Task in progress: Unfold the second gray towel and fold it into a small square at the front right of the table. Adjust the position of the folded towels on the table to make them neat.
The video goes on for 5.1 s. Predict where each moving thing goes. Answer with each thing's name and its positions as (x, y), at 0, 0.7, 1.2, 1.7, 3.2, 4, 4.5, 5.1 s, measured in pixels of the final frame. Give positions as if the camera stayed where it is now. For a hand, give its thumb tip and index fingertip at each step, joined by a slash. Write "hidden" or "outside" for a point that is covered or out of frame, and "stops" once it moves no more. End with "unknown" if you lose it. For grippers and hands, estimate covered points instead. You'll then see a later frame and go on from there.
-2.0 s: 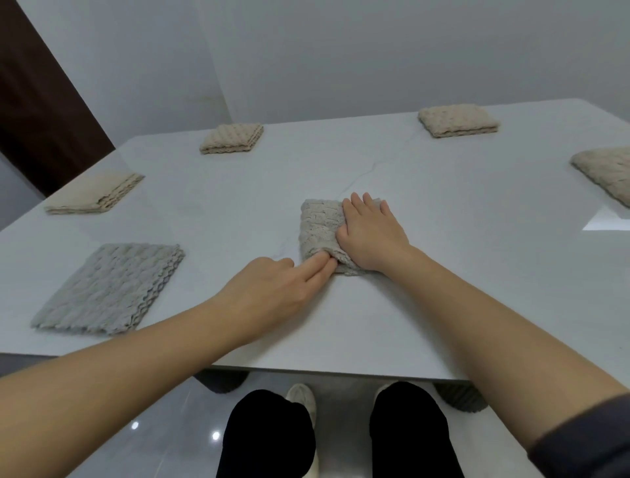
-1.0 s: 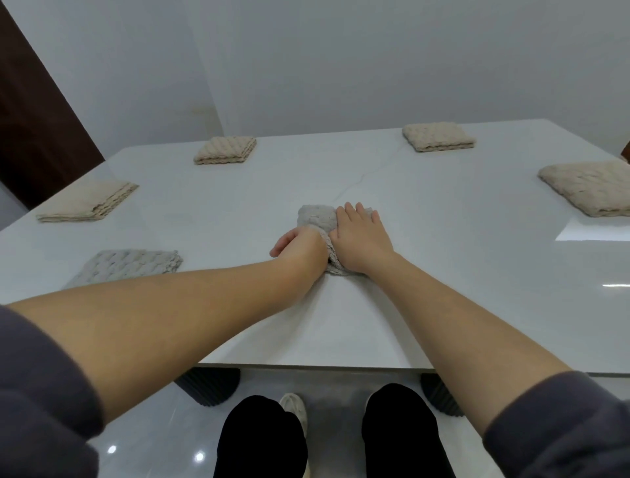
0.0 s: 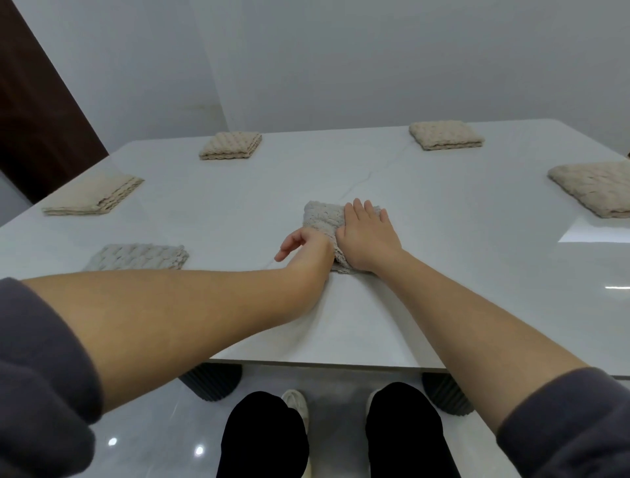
gray textured towel: (343, 238) (342, 238) (340, 240) (345, 241) (471, 305) (489, 294) stops
left hand: (289, 266)/(273, 263) (275, 269)/(287, 261) (324, 235)/(318, 209) (323, 232)/(317, 216) (455, 286)/(431, 250) (478, 278)/(463, 235) (472, 284)/(454, 245) (439, 280)/(421, 243)
right hand: (344, 225)/(351, 202) (342, 224)/(352, 202) (345, 228)/(350, 202) (345, 227)/(348, 203) (472, 283)/(465, 246) (498, 276)/(488, 234) (495, 287)/(483, 247) (473, 286)/(464, 246)

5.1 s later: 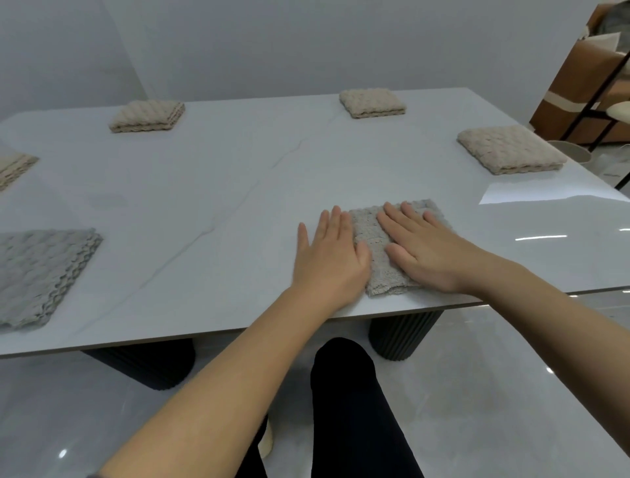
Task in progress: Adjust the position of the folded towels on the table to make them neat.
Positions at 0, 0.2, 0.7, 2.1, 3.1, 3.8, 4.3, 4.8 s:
left hand: (359, 239)/(344, 207) (269, 235)/(256, 203) (201, 240)/(191, 211) (205, 246)/(193, 223) outside/(9, 240) outside/(10, 228) (52, 232)/(98, 219) (60, 241)/(104, 226)
right hand: (388, 241)/(381, 206) (333, 238)/(328, 197) (244, 238)/(250, 209) (249, 245)/(258, 219) (36, 271)/(73, 238) (30, 266)/(60, 228) outside outside

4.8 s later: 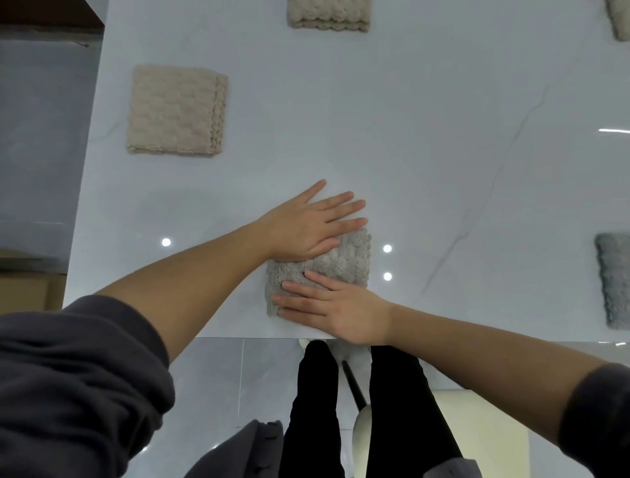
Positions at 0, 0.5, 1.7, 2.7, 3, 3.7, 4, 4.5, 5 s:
left hand: (337, 236)/(361, 214) (302, 268)/(300, 228) (344, 264)/(330, 224) (467, 269)/(448, 204) (479, 264)/(455, 203) outside/(623, 237) outside outside/(625, 227) outside/(629, 227)
right hand: (310, 310)/(279, 301) (317, 270)/(323, 231) (420, 259)/(413, 222) (503, 256)/(495, 211) (524, 257)/(503, 213) outside outside outside outside

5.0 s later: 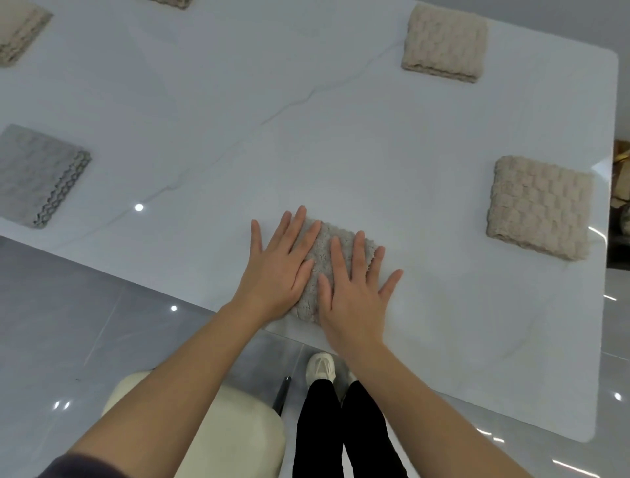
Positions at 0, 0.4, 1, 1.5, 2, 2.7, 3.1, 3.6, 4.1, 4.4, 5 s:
left hand: (308, 257)/(312, 219) (302, 322)/(337, 308) (320, 311)/(352, 295) (306, 270)/(306, 230) (320, 273)/(317, 233) (316, 282)/(306, 239) (379, 303)/(353, 267) (552, 323)/(503, 287) (564, 255)/(518, 231) (557, 229)/(506, 215) (539, 220)/(498, 217)
right hand: (324, 273)/(337, 240) (334, 243)/(316, 209) (319, 249)/(298, 223) (322, 273)/(337, 234) (337, 274)/(347, 237) (354, 280)/(361, 239) (424, 295)/(407, 254) (593, 293)/(560, 250) (607, 217)/(561, 192) (596, 187)/(543, 169) (548, 185)/(512, 167)

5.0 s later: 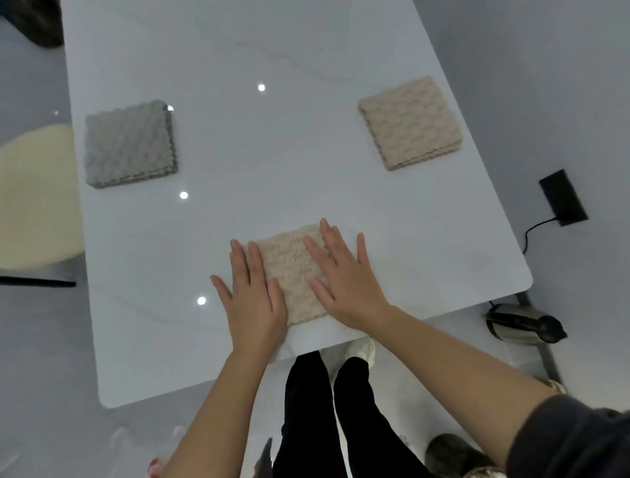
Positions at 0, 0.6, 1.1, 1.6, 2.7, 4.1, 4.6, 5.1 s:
left hand: (267, 279)/(247, 244) (281, 279)/(264, 247) (283, 278)/(268, 240) (306, 247)/(329, 224) (299, 278)/(290, 243) (443, 247)/(413, 214) (477, 193)/(452, 161) (434, 151)/(403, 132)
right hand: (313, 276)/(308, 236) (312, 277)/(306, 244) (317, 277)/(308, 241) (310, 314)/(279, 321) (311, 277)/(308, 240) (515, 236)/(496, 201) (571, 169)/(537, 143) (496, 113)/(473, 89)

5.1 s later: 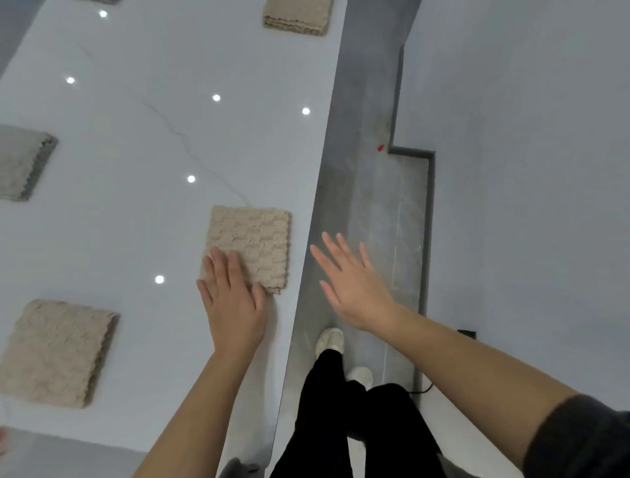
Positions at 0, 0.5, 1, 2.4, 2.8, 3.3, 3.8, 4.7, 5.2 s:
left hand: (250, 285)/(229, 254) (253, 267)/(214, 263) (260, 235)/(224, 235) (224, 209)/(199, 184) (240, 209)/(240, 180) (232, 209)/(217, 176) (251, 225)/(228, 204) (267, 211)/(240, 194) (325, 114)/(297, 110)
right hand: (322, 276)/(316, 242) (283, 233)/(263, 207) (279, 203)/(257, 186) (280, 208)/(270, 178) (264, 218)/(268, 189) (269, 198)/(268, 166) (260, 214)/(245, 190) (282, 202)/(264, 183) (350, 97)/(331, 72)

